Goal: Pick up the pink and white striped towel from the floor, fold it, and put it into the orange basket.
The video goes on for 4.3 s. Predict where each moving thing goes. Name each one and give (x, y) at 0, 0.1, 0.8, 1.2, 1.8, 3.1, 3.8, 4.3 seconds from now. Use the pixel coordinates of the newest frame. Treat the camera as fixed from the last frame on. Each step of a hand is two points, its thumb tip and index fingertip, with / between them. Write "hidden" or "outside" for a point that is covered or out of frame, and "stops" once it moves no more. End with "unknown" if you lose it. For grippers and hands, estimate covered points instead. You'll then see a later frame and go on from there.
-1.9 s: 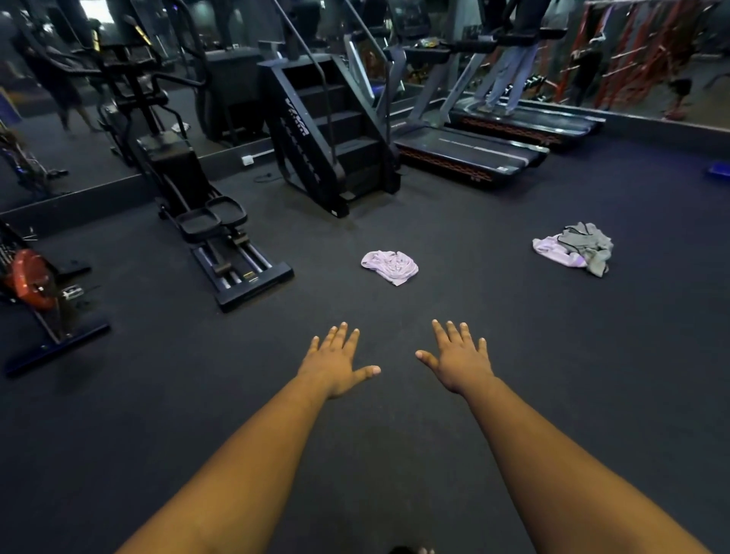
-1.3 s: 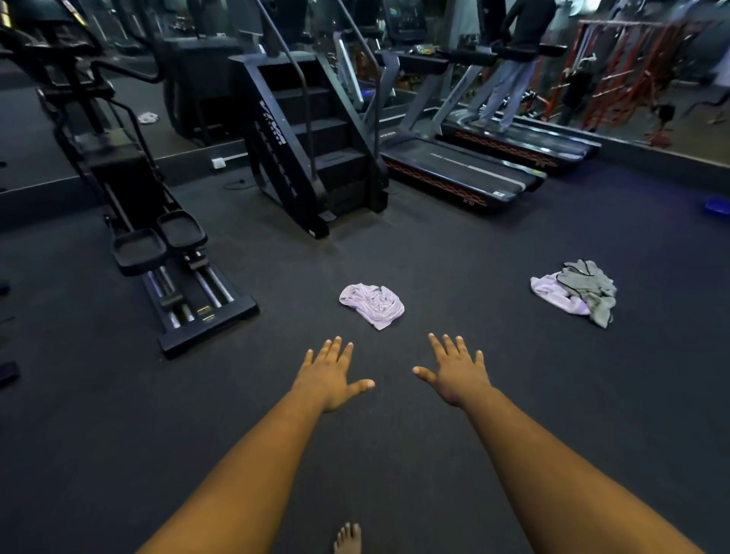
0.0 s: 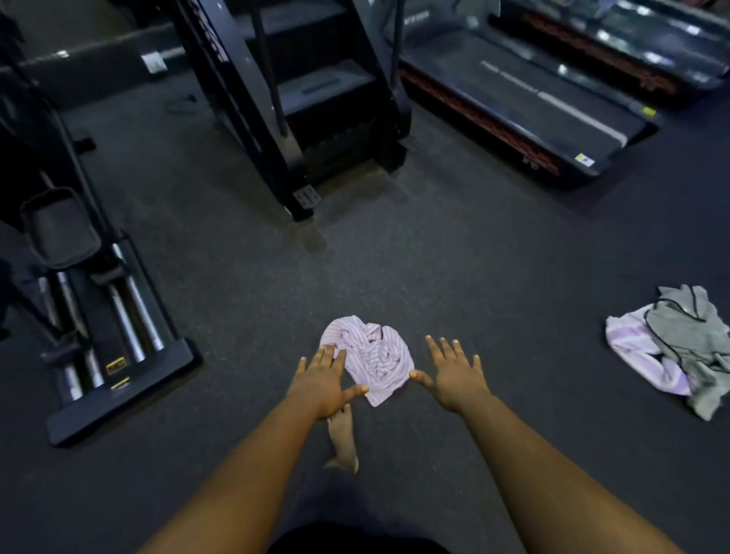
pink and white striped towel: (370, 356) (370, 356) (370, 356) (368, 357) (362, 326) outside hidden hidden
left hand: (366, 378)/(341, 339) (364, 354)/(341, 324) (362, 369)/(349, 356) (362, 382)/(349, 369) (349, 347)/(320, 337) unknown
right hand: (411, 362)/(432, 330) (406, 340)/(425, 316) (390, 372)/(390, 365) (390, 378)/(392, 378) (381, 342)/(376, 340) unknown

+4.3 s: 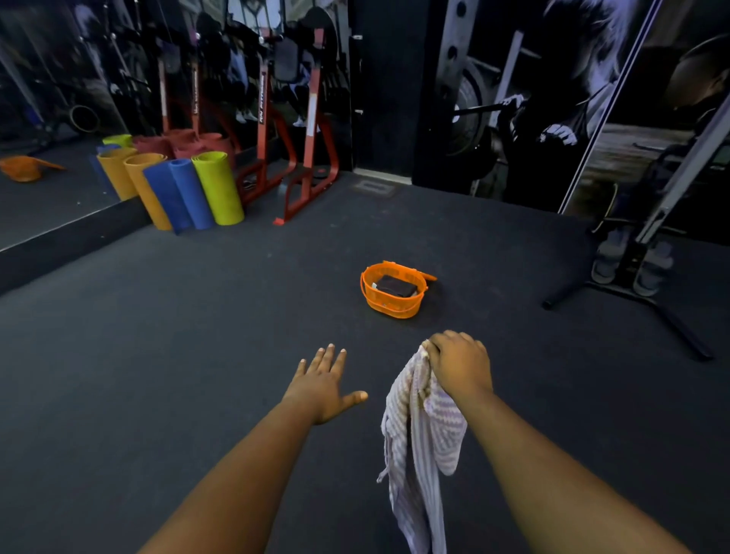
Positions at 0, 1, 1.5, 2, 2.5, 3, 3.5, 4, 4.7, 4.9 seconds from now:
pink and white striped towel: (420, 440) (371, 225) (369, 208) (371, 197) (367, 182) (371, 181) (365, 181) (367, 183) (364, 178) (368, 177)
left hand: (367, 390)/(341, 345) (358, 231)/(355, 212) (371, 198)/(371, 200) (370, 177)/(368, 183) (369, 152)/(371, 155) (370, 164)/(372, 163) (374, 136)/(372, 148) (357, 164)/(357, 165) (374, 152)/(375, 151) (370, 150)/(367, 152)
right hand: (431, 342)/(435, 352) (379, 194)/(378, 201) (384, 170)/(382, 175) (392, 171)/(397, 177) (390, 169)/(390, 174) (406, 143)/(407, 151) (387, 170)/(391, 167) (411, 155)/(410, 155) (391, 142)/(390, 145) (389, 141)/(393, 140)

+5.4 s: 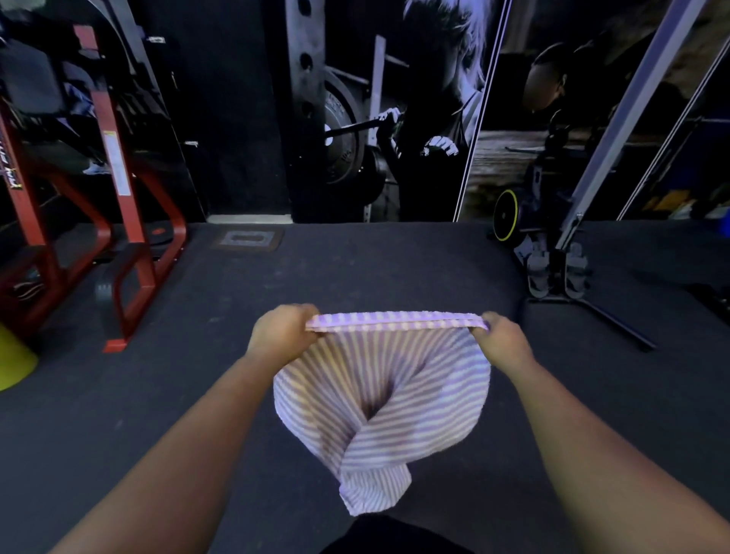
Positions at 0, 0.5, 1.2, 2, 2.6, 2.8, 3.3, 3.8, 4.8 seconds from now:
pink and white striped towel: (382, 397) (370, 382) (384, 387) (375, 401) (365, 410) (363, 410) (370, 412) (374, 427) (368, 420)
left hand: (325, 329)/(312, 324) (336, 312)/(326, 324) (296, 338)/(298, 335) (314, 311)/(323, 322) (305, 327)/(306, 335) (307, 334)/(303, 343) (330, 331)/(313, 325) (329, 321)/(335, 327) (356, 334)/(363, 331)
right hand: (473, 326)/(483, 337) (414, 336)/(426, 302) (438, 316)/(453, 325) (410, 329)/(420, 335) (423, 349)/(446, 350) (439, 334)/(447, 340) (446, 323)/(439, 315) (416, 342)/(410, 338) (365, 351)/(389, 347)

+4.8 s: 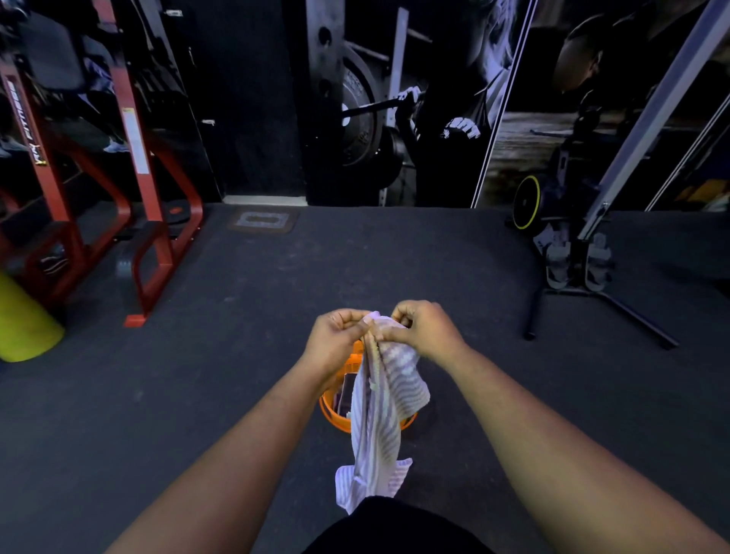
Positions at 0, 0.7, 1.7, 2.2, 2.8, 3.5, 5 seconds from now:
pink and white striped towel: (379, 406) (357, 384) (395, 336) (378, 332) (380, 357) (387, 355) (386, 357)
left hand: (370, 320)/(376, 317) (287, 284)/(295, 284) (339, 218)/(339, 223) (355, 183)/(374, 204) (330, 294)/(337, 297) (358, 327)/(347, 318) (325, 284)/(319, 290)
right hand: (378, 338)/(402, 334) (459, 333)/(463, 341) (483, 234)/(488, 225) (420, 305)/(417, 308) (454, 255)/(450, 252) (461, 273)/(454, 277) (456, 304)/(454, 298)

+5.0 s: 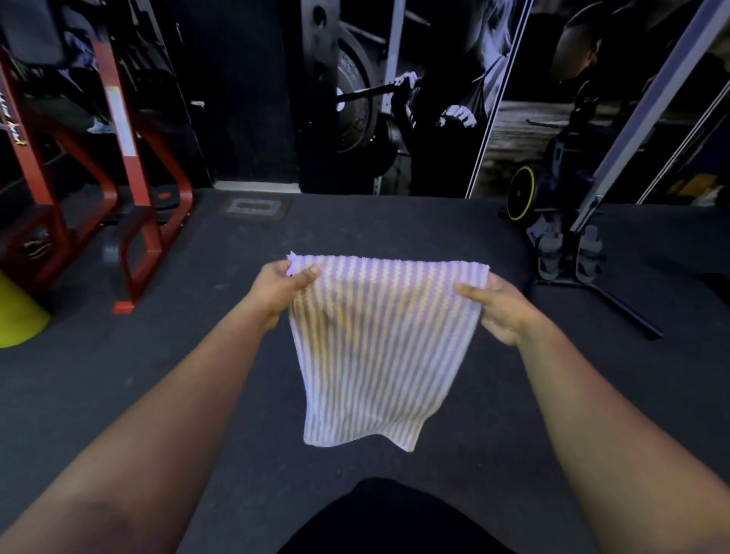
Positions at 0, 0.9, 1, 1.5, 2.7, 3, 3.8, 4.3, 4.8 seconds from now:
pink and white striped towel: (380, 346) (377, 351) (380, 349) (375, 348) (409, 342) (384, 332) (385, 327) (383, 323) (380, 322)
left hand: (319, 271)/(312, 278) (305, 284)/(297, 269) (304, 284)/(298, 268) (292, 274)/(282, 271) (340, 295)/(337, 292) (320, 251)/(325, 252) (312, 257)/(282, 242) (306, 265)/(291, 246) (301, 281)/(294, 271)
right hand: (451, 293)/(448, 287) (478, 298)/(478, 279) (478, 298)/(479, 279) (480, 288)/(482, 286) (507, 234)/(497, 235) (466, 299)/(464, 295) (470, 278)/(491, 271) (482, 294)/(497, 275) (479, 298)/(477, 294)

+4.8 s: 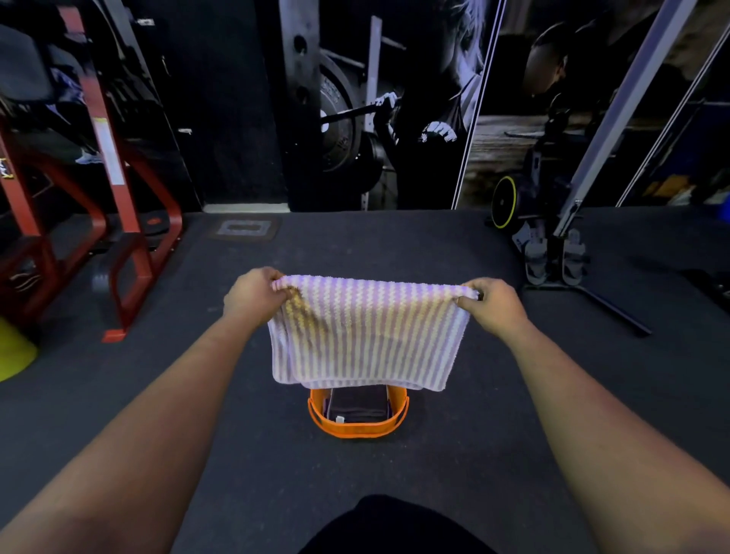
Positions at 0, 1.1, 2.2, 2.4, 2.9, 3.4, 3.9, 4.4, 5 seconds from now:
pink and white striped towel: (367, 332) (363, 316) (360, 333) (365, 330) (360, 307) (373, 328) (401, 306) (394, 347) (378, 323)
left hand: (288, 297)/(281, 287) (286, 275)/(295, 280) (274, 272)/(277, 287) (295, 290)/(292, 290) (352, 263)/(359, 234) (326, 315)/(309, 318) (355, 299)/(360, 302) (330, 296)/(332, 301) (318, 304)/(311, 280)
right hand: (460, 303)/(459, 299) (442, 319)/(439, 304) (444, 308)/(460, 279) (448, 308)/(465, 276) (390, 290)/(407, 236) (400, 281)/(405, 274) (450, 235)/(451, 229) (455, 303)/(457, 307) (444, 310)/(440, 291)

